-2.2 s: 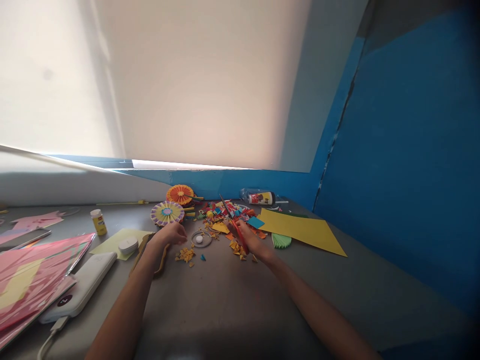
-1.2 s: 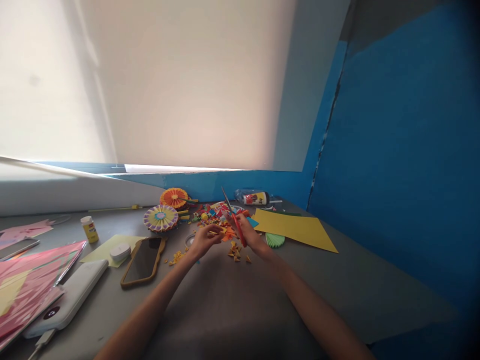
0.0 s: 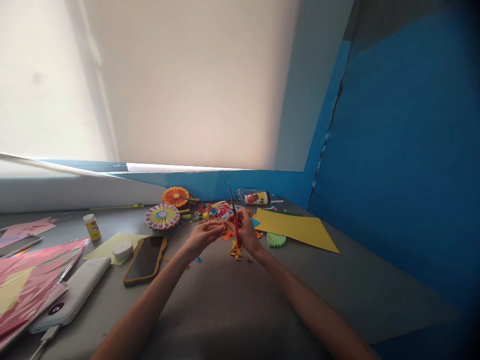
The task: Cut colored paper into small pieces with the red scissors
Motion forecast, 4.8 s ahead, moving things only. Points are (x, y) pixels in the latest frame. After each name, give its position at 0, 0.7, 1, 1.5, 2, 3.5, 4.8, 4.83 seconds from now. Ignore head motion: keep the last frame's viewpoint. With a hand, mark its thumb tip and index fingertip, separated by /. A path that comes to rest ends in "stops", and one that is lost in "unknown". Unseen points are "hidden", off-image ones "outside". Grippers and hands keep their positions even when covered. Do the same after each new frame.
red-handled scissors: (235, 220) (236, 219) (237, 219) (229, 225) (233, 220) (225, 236) stops
small yellow-orange paper piece: (226, 226) (226, 226) (227, 229) (213, 214) (222, 220) (206, 208) stops
left hand: (224, 228)/(227, 224) (226, 227)/(227, 227) (227, 228)/(229, 231) (212, 215)/(215, 215) (220, 221)/(224, 220) (204, 208)/(207, 208) (211, 215)/(211, 221) (211, 215)/(211, 221)
right hand: (226, 221)/(235, 218) (226, 220)/(234, 219) (226, 220)/(234, 219) (220, 226)/(226, 220) (227, 221)/(231, 219) (215, 247)/(221, 237) (221, 223)/(227, 238) (222, 222)/(226, 238)

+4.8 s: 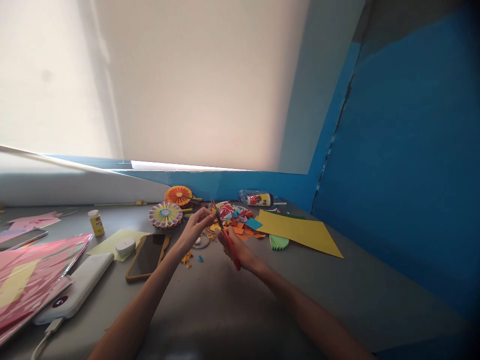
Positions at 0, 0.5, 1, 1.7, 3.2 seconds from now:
right hand: (225, 222)/(229, 239) (227, 224)/(227, 241) (221, 232)/(226, 238) (220, 234)/(227, 236) (218, 238)/(222, 240)

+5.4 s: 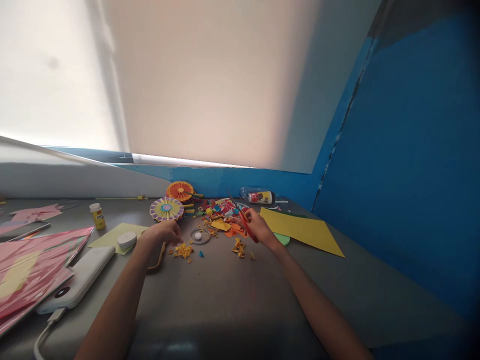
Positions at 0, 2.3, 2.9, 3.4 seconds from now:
left hand: (182, 243)/(175, 245) (227, 227)/(227, 228) (227, 229)/(227, 229) (223, 223)/(227, 222)

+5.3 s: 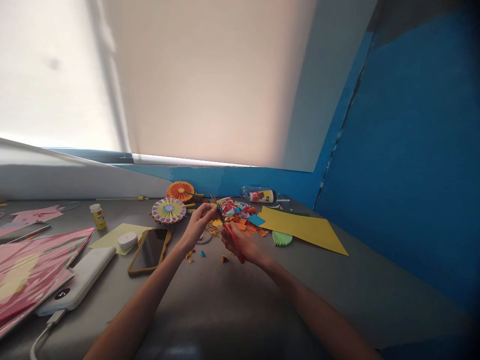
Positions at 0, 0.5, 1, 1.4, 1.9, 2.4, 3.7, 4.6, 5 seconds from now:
red-handled scissors: (228, 229) (227, 225) (230, 227) (228, 228) (232, 227) (241, 218) (240, 216) (240, 215) (244, 211)
right hand: (226, 221)/(228, 234) (229, 220)/(231, 233) (224, 232)/(232, 234) (223, 229)/(231, 235) (228, 229)/(234, 233) (236, 214)/(239, 222) (234, 216)/(236, 218) (232, 217)/(240, 217) (234, 216)/(236, 213)

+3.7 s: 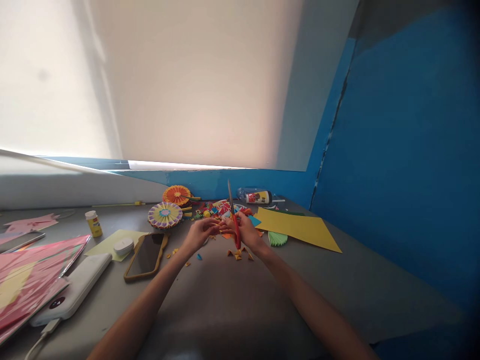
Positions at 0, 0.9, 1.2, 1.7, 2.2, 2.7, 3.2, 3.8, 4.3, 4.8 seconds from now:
red-handled scissors: (234, 218) (233, 217) (237, 213) (237, 213) (230, 219) (224, 228) stops
small yellow-orange paper piece: (219, 224) (221, 222) (221, 217) (220, 216) (217, 217) (207, 204) (209, 207) (210, 208) (208, 206) (205, 207)
left hand: (222, 227)/(224, 226) (226, 224)/(226, 222) (220, 220)/(221, 219) (220, 219)/(222, 218) (218, 219)/(221, 218) (206, 209)/(209, 208) (211, 211)/(214, 212) (211, 211)/(215, 215) (209, 208)/(210, 216) (204, 206)/(204, 217)
right hand: (228, 218)/(230, 220) (225, 219)/(233, 219) (227, 218)/(229, 215) (226, 217)/(230, 215) (221, 222)/(226, 220) (216, 239)/(222, 235) (215, 234)/(221, 236) (221, 221)/(225, 232) (218, 227)/(227, 235) (219, 228)/(226, 236)

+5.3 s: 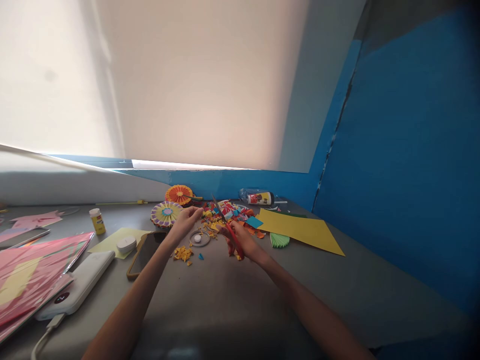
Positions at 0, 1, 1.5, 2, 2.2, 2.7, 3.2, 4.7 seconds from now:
red-handled scissors: (228, 227) (236, 218) (236, 217) (234, 219) (232, 218) (225, 228) stops
small yellow-orange paper piece: hidden hidden (220, 225) (223, 224) (219, 220) (210, 208) (212, 210) (209, 208)
left hand: (204, 212)/(201, 219) (228, 253)/(231, 255) (223, 223)/(223, 225) (225, 225)/(224, 224) (221, 224)/(219, 220) (209, 209)/(210, 209) (212, 212)/(213, 212) (208, 208)/(209, 216)
right hand: (227, 223)/(229, 234) (234, 215)/(235, 225) (228, 220)/(233, 221) (227, 220)/(231, 222) (226, 220)/(229, 221) (217, 244)/(222, 234) (217, 239)/(221, 236) (224, 221)/(223, 235)

